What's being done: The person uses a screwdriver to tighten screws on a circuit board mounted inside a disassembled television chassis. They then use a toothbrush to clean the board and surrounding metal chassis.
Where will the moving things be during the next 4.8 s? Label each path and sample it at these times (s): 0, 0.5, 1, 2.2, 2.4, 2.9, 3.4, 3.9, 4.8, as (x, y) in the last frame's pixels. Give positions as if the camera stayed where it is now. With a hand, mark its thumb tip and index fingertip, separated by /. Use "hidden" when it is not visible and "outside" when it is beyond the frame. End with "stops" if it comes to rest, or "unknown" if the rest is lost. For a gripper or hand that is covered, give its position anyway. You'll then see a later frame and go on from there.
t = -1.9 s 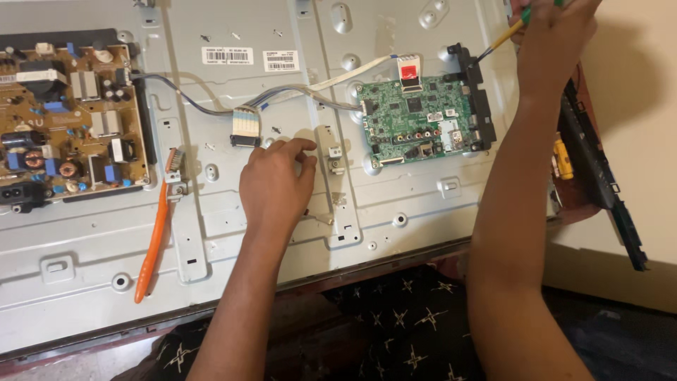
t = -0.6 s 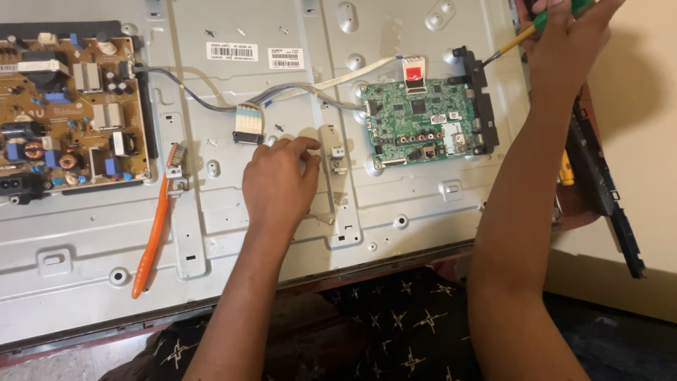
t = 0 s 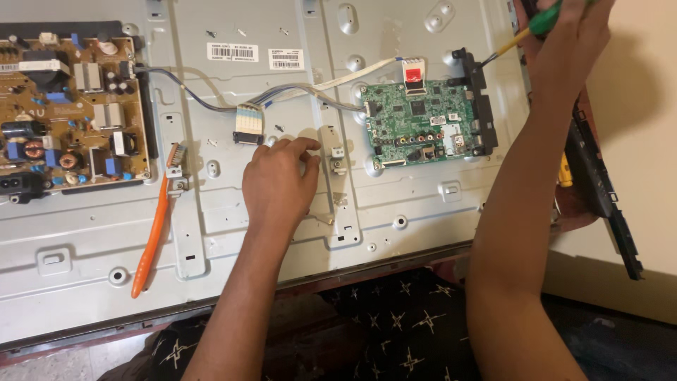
green-handled screwdriver with yellow shaft: (531, 29) (526, 24) (405, 32) (585, 5) (572, 20) (538, 16) (532, 20) (534, 20) (550, 11)
right hand: outside outside (511, 10)/(509, 7) (575, 11)/outside (558, 36)/outside (533, 31)/outside (528, 29)/outside (526, 31)/outside (537, 22)/outside

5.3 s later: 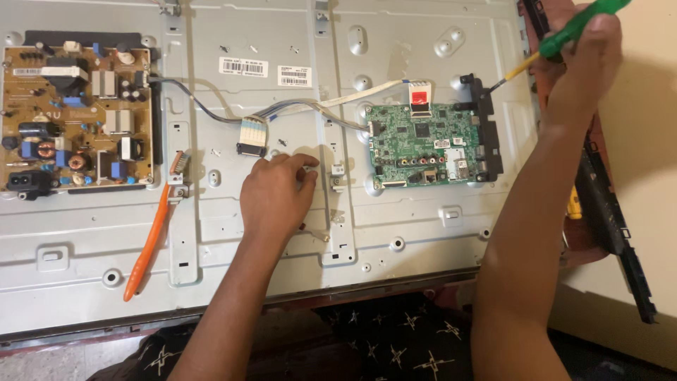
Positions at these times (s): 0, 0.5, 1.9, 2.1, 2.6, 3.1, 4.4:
left hand: (312, 175)/(312, 164) (311, 176)/(313, 165) (310, 172)/(310, 164) (309, 171)/(311, 161) (325, 179)/(324, 158) stops
right hand: (602, 23)/(583, 27) (563, 42)/(639, 0) outside (625, 0)/outside outside (616, 15)/outside outside

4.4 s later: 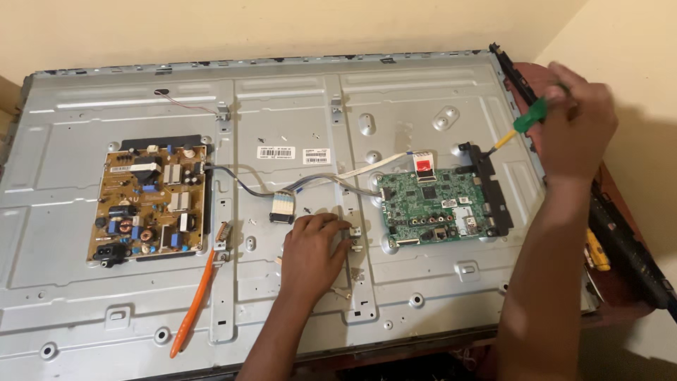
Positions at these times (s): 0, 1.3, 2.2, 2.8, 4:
left hand: (348, 242)/(346, 226) (348, 243)/(346, 226) (348, 242)/(346, 226) (337, 238)/(337, 208) (318, 249)/(312, 245)
right hand: (558, 81)/(554, 68) (542, 88)/(550, 80) (566, 98)/(565, 74) (548, 86)/(546, 73) (481, 137)/(492, 114)

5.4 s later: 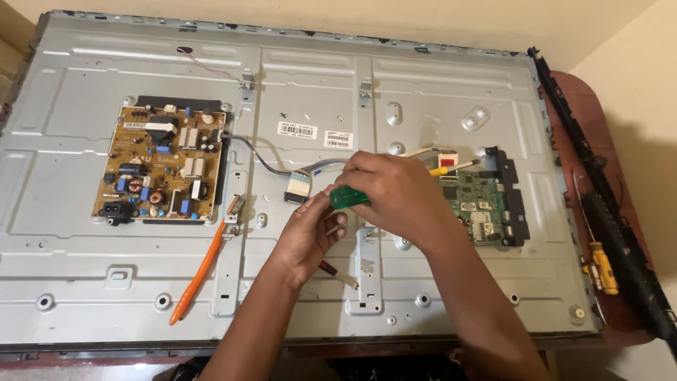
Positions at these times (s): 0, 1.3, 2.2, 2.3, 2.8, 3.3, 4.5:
green-handled screwdriver with yellow shaft: (391, 184) (535, 164) (536, 165) (536, 167) (536, 169) (533, 170) (535, 163)
right hand: (348, 201)/(340, 188) (490, 149)/(506, 144) (490, 147)/(508, 144) (491, 147)/(506, 144) (491, 148)/(507, 141) (489, 150)/(499, 142) (495, 147)/(500, 145)

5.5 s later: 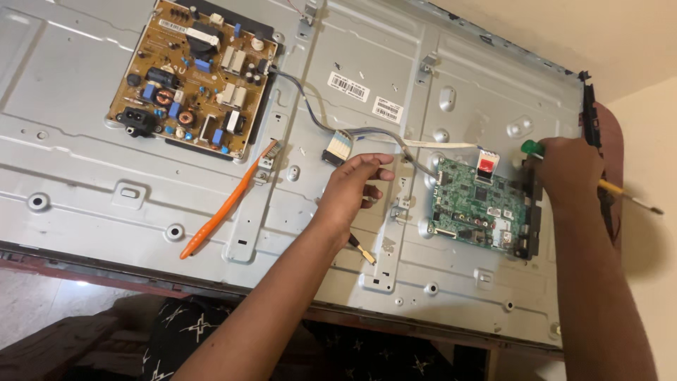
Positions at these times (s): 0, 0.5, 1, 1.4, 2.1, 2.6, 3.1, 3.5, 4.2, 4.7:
green-handled screwdriver with yellow shaft: (580, 175) (581, 182) (607, 163) (633, 145) (619, 144) (612, 144) (607, 138) (604, 141) (598, 135) (601, 147)
right hand: (533, 159)/(539, 157) (528, 164)/(541, 159) outside (623, 157)/outside (613, 145)/(675, 140) (606, 144)/(667, 137) (600, 134)/(632, 121) (619, 135)/(642, 113) (614, 140)/(673, 118) (668, 142)/outside

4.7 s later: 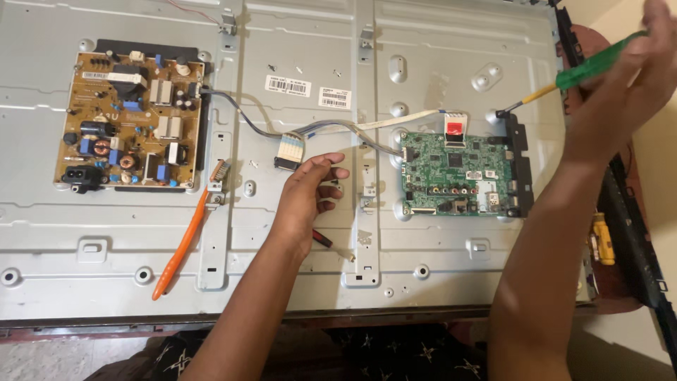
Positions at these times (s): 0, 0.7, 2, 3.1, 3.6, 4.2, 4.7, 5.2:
green-handled screwdriver with yellow shaft: (561, 83) (558, 82) (555, 86) (554, 88) (556, 87) (547, 85) (558, 89) (564, 85)
right hand: (630, 58)/(641, 23) (628, 51)/(637, 22) (609, 53)/(613, 36) (618, 52)/(609, 42) (625, 50)/(620, 33) (607, 53)/(607, 34) (625, 59)/(623, 30) (647, 41)/(643, 19)

